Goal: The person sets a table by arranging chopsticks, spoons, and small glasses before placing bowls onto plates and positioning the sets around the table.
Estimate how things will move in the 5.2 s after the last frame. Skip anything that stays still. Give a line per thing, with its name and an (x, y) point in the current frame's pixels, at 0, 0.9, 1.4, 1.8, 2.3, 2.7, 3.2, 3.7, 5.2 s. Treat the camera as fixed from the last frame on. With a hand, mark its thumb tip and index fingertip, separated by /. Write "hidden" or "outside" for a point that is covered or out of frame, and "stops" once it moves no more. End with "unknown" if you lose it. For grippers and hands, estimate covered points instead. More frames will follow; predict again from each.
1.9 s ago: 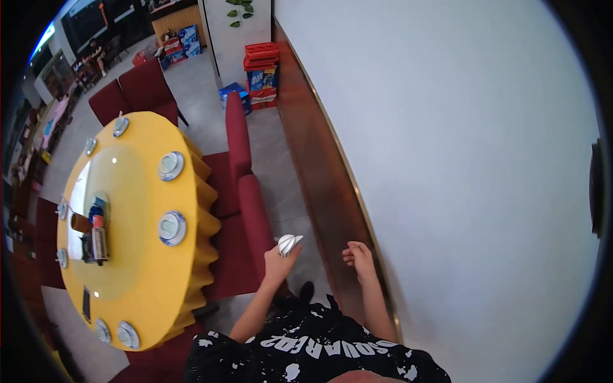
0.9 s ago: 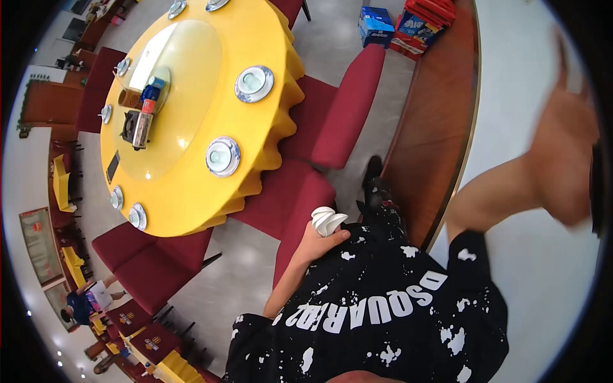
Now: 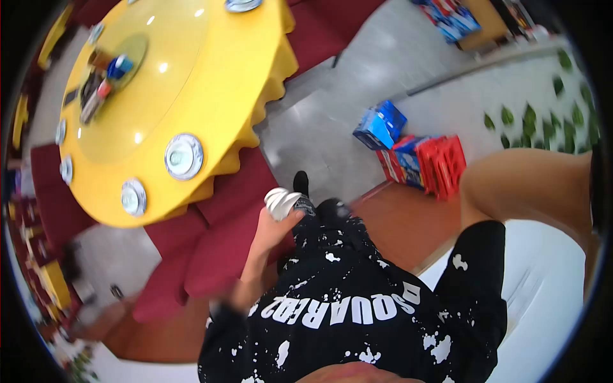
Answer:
stack of white spoons: (282, 203) (319, 20) outside outside outside outside outside outside outside
left hand: (302, 211)/(292, 206) (336, 16)/(328, 23) outside outside outside outside outside outside outside

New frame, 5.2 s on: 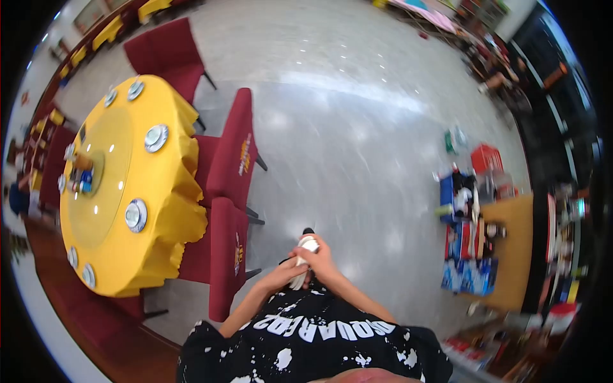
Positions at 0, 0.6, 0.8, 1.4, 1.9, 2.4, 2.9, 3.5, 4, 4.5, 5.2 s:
stack of white spoons: (306, 252) (317, 75) (299, 44) (223, 22) (173, 30) (147, 55) (139, 63) (137, 65) (139, 52) (171, 14) (169, 6)
white ceramic spoon: hidden (135, 87) (135, 87) (135, 87) (135, 87) (133, 91) (105, 95) (105, 95) (141, 56) (177, 18) hidden
white ceramic spoon: hidden hidden (109, 92) (109, 92) (109, 92) (109, 92) (109, 92) (105, 91) (139, 52) (176, 14) hidden
left hand: (307, 265)/(310, 270) (316, 75)/(323, 85) (299, 44)/(308, 54) (222, 25)/(228, 28) (179, 27)/(181, 29) (150, 50)/(152, 51) (140, 61)/(142, 62) (138, 63)/(140, 64) (141, 48)/(142, 48) (175, 10)/(176, 12) (172, 3)/(173, 4)
right hand: (298, 250)/(301, 239) (312, 68)/(311, 70) (296, 37)/(292, 39) (217, 19)/(216, 21) (166, 30)/(164, 34) (133, 78)/(133, 79) (106, 83)/(106, 84) (106, 83)/(107, 83) (141, 42)/(144, 42) (178, 6)/(181, 6) outside/(175, 4)

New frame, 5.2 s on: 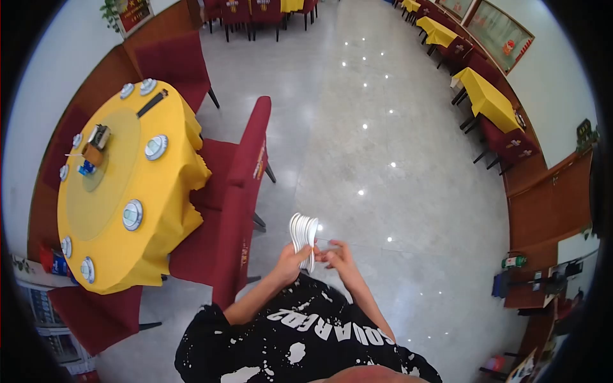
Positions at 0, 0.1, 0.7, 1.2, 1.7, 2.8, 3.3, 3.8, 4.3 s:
stack of white spoons: (304, 233) (325, 203) (310, 79) (243, 55) (191, 55) (157, 87) (152, 83) hidden hidden
left hand: (308, 247)/(314, 245) (328, 219)/(335, 220) (319, 88)/(321, 91) (253, 52)/(241, 62) (201, 54)/(196, 61) (162, 82)/(163, 89) (158, 89)/(158, 96) stops
right hand: (325, 256)/(328, 244) (352, 223)/(353, 209) (304, 81)/(301, 80) (235, 57)/(233, 57) (186, 61)/(185, 63) (154, 95)/(153, 98) (147, 93)/(147, 96) unknown

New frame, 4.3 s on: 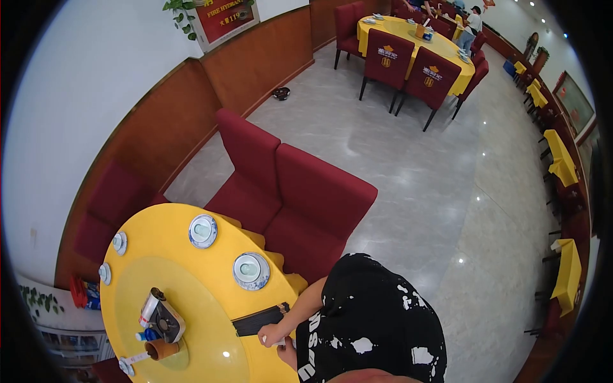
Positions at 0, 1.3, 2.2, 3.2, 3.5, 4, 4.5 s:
stack of white spoons: hidden (270, 352) (266, 361) (268, 366) stops
small clear glass: (248, 270) (248, 270) (248, 270) (248, 270) (248, 270) (244, 269) (269, 216)
left hand: (286, 336)/(286, 341) (279, 351)/(278, 357) (273, 362)/(270, 374) (365, 272)/(364, 283) (386, 230)/(385, 236) (244, 252)/(238, 267) (265, 206)/(264, 216)
right hand: (269, 346)/(265, 345) (268, 348)/(269, 345) (339, 266)/(342, 264) (397, 203)/(396, 205) (386, 183)/(386, 188) (335, 139)/(338, 144) (205, 197)/(196, 199)

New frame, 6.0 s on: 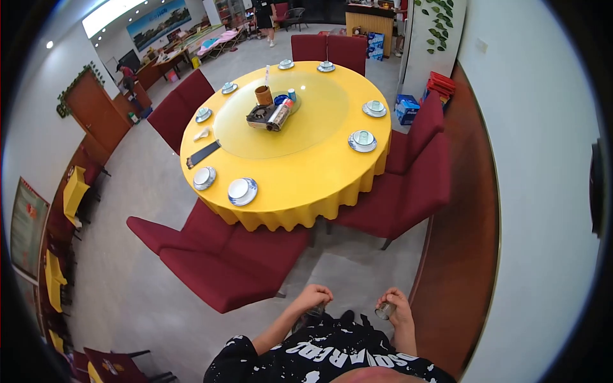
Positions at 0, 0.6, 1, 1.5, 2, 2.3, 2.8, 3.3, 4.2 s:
small clear glass: (317, 307) (373, 225) (402, 220) (411, 195) (367, 135) (383, 136) (412, 137) (434, 104) (436, 80)
small clear glass: (385, 309) (447, 207) (437, 163) (432, 161) (392, 119) (400, 118) (415, 116) (429, 98) (431, 86)
small clear glass: (363, 138) (363, 138) (363, 138) (363, 138) (363, 138) (364, 136) (401, 122) (425, 98) (430, 79)
small clear glass: (375, 106) (375, 106) (375, 106) (375, 106) (375, 106) (374, 106) (407, 108) (424, 89) (426, 77)
left hand: (326, 301)/(330, 299) (374, 201)/(375, 204) (397, 196)/(399, 198) (406, 169)/(405, 173) (377, 124)/(361, 121) (375, 125)/(365, 125) (407, 112)/(401, 118) (428, 85)/(425, 89) (426, 67)/(430, 68)
right hand: (390, 296)/(388, 294) (449, 172)/(441, 176) (438, 134)/(433, 138) (431, 136)/(426, 138) (387, 99)/(384, 96) (381, 101)/(376, 96) (414, 96)/(410, 99) (430, 73)/(424, 80) (427, 63)/(426, 70)

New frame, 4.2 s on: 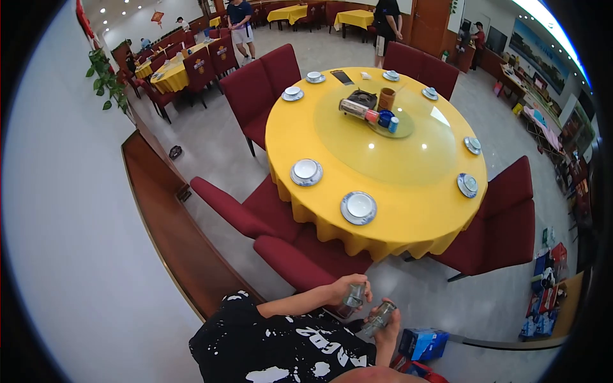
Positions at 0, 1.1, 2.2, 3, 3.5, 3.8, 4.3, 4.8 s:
small clear glass: (346, 307) (469, 283) (499, 218) (482, 194) (467, 191) (467, 191) (470, 191) (466, 199)
small clear glass: (373, 326) (474, 293) (502, 219) (492, 195) (482, 185) (485, 183) (488, 186) (485, 193)
small clear glass: (355, 295) (462, 288) (487, 227) (476, 204) (465, 200) (465, 202) (469, 202) (466, 209)
small clear glass: (384, 312) (465, 291) (488, 223) (479, 198) (469, 185) (470, 184) (473, 187) (471, 192)
left hand: (364, 277)/(365, 292) (480, 268)/(478, 275) (499, 203)/(496, 207) (480, 179)/(483, 180) (462, 178)/(470, 176) (463, 177)/(470, 177) (469, 176)/(475, 177) (463, 184)/(468, 184)
right hand: (399, 310)/(384, 300) (482, 281)/(472, 282) (500, 210)/(495, 213) (487, 180)/(484, 182) (476, 171)/(472, 170) (478, 166)/(473, 171) (481, 169)/(473, 179) (479, 174)/(472, 179)

